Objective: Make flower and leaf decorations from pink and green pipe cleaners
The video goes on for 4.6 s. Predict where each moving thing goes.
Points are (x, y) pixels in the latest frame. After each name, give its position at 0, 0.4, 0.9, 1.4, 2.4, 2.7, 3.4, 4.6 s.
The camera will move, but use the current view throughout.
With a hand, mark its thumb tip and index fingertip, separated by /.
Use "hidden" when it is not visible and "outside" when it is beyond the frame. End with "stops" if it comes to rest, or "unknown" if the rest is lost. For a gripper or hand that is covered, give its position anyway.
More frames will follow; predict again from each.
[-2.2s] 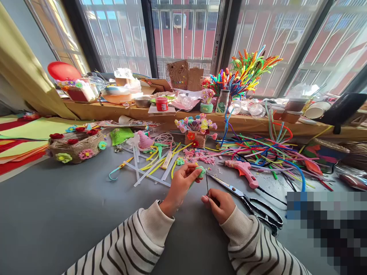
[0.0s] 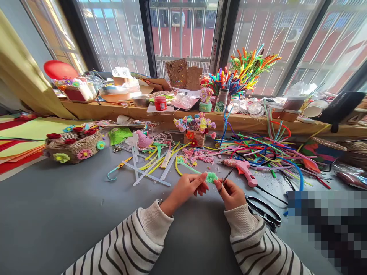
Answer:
light green pipe cleaner flower: (211, 178) (208, 181) (205, 175) (209, 175) (201, 168) stops
thin metal tweezers: (225, 179) (219, 179) (216, 176) (220, 176) (205, 185) (205, 185) (205, 184) (207, 183)
left hand: (206, 175)/(209, 188) (207, 181)/(208, 182) (206, 175)/(207, 178) (207, 175)/(210, 174) (199, 170)/(200, 170) (200, 170)/(201, 170) (198, 169)/(198, 167) (197, 169)/(195, 165)
right hand: (215, 182)/(214, 185) (209, 185)/(210, 189) (207, 179)/(207, 186) (211, 177)/(210, 183) (199, 194)/(205, 207) (199, 194)/(205, 207) (200, 193)/(207, 206) (202, 191)/(209, 204)

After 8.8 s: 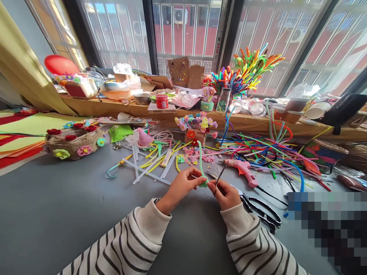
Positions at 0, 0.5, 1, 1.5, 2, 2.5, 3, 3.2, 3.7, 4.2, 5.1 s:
light green pipe cleaner flower: (204, 182) (205, 182) (205, 179) (200, 170) (200, 170) (199, 170) (199, 171) (200, 170) (199, 170) (203, 175) (201, 175)
thin metal tweezers: (219, 178) (219, 177) (217, 177) (209, 187) (208, 189) (207, 187) (206, 189) (208, 187) stops
left hand: (206, 178)/(203, 179) (206, 181)/(206, 179) (206, 178)/(204, 179) (199, 170)/(196, 168) (199, 169)/(196, 166) (199, 169)/(195, 166) (199, 169)/(195, 167) (199, 169)/(196, 167) (199, 169)/(196, 166) (203, 173)/(199, 171) (201, 172)/(196, 168)
right hand: (209, 184)/(208, 187) (209, 184)/(209, 186) (208, 183)/(208, 187) (205, 199)/(217, 207) (204, 200)/(217, 206) (204, 198)/(217, 206) (203, 199)/(215, 208) (203, 198)/(217, 207) stops

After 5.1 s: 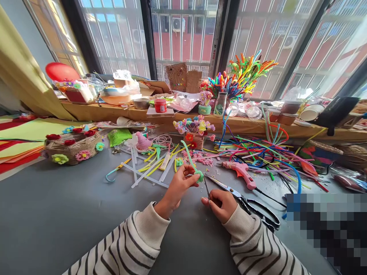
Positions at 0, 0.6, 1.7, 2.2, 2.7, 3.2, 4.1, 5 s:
right hand: (202, 198)/(215, 207) (203, 197)/(215, 206) (206, 200)/(215, 202) (204, 196)/(213, 203) (202, 198)/(214, 205) (200, 196)/(211, 204) (201, 200)/(209, 202) (201, 198)/(210, 201)

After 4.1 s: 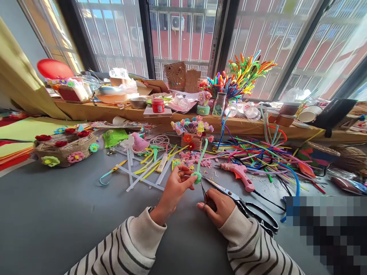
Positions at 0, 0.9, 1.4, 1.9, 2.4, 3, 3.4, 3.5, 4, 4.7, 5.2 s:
light green pipe cleaner flower: (197, 177) (197, 177) (198, 177) (198, 178) (199, 180) (195, 176) (195, 176) (195, 176) (198, 180) (203, 186) (202, 191)
thin metal tweezers: (204, 194) (204, 194) (204, 195) (205, 193) (205, 193) (203, 191) (208, 193) (209, 190) (207, 193) (219, 182) (213, 185)
left hand: (196, 176)/(189, 170) (197, 176)/(190, 170) (197, 177)/(190, 170) (197, 177)/(191, 170) (199, 179)/(192, 172) (195, 176)/(189, 170) (195, 176)/(189, 170) (195, 176)/(189, 170) (198, 179)/(192, 171) (203, 187)/(203, 181) (204, 191)/(203, 190)
right hand: (199, 205)/(208, 206) (199, 203)/(209, 205) (199, 207)/(211, 214) (202, 202)/(213, 214) (203, 202)/(207, 215) (200, 201)/(210, 214) (203, 203)/(214, 212) (203, 201)/(213, 211) (202, 203)/(212, 211) (211, 189)/(212, 194) (208, 192)/(208, 195)

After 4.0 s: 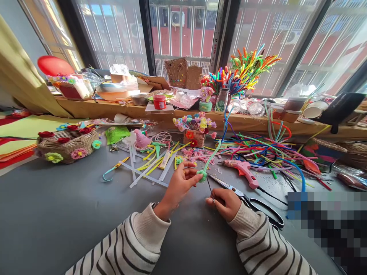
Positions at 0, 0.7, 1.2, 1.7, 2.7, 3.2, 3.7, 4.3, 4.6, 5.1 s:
light green pipe cleaner flower: (202, 176) (207, 182) (206, 187) (207, 182) (202, 173) stops
thin metal tweezers: (210, 189) (223, 178) (217, 181) (219, 177) (207, 188) (207, 188) (207, 187) (206, 190) (206, 189) (209, 187)
left hand: (202, 175)/(195, 167) (207, 183)/(207, 177) (209, 187)/(207, 186) (209, 185)/(209, 182) (200, 173)/(197, 170) (200, 174)/(197, 173) (200, 172)/(195, 171) (198, 171)/(197, 166) stops
right hand: (206, 200)/(216, 207) (215, 186)/(215, 191) (212, 188)/(212, 191) (212, 186)/(211, 188) (201, 198)/(207, 204) (201, 199)/(210, 206) (204, 196)/(215, 210) (201, 201)/(213, 209) (201, 201)/(214, 209) (202, 199)/(214, 206)

